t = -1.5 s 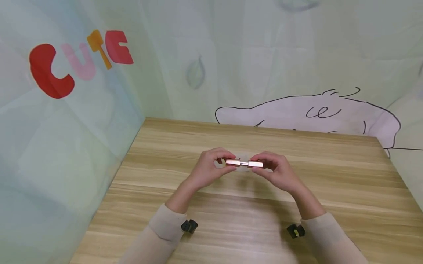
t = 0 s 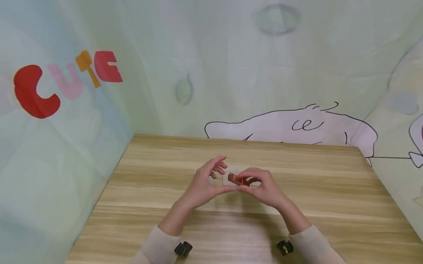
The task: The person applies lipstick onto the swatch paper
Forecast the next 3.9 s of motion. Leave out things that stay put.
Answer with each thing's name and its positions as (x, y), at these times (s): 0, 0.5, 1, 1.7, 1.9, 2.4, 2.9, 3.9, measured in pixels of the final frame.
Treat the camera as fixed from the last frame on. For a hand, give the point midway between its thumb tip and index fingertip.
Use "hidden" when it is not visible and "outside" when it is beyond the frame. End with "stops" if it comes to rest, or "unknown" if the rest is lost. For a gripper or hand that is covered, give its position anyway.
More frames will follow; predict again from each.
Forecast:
rose-gold lipstick tube: (238, 180) (252, 173) (258, 170) (270, 169) (275, 168) (283, 169) (285, 172) (279, 177)
left hand: (222, 172) (204, 174) (196, 174) (187, 175) (187, 176) (186, 175) (188, 171) (187, 175)
right hand: (229, 182) (242, 177) (248, 175) (259, 172) (263, 170) (270, 171) (272, 175) (264, 175)

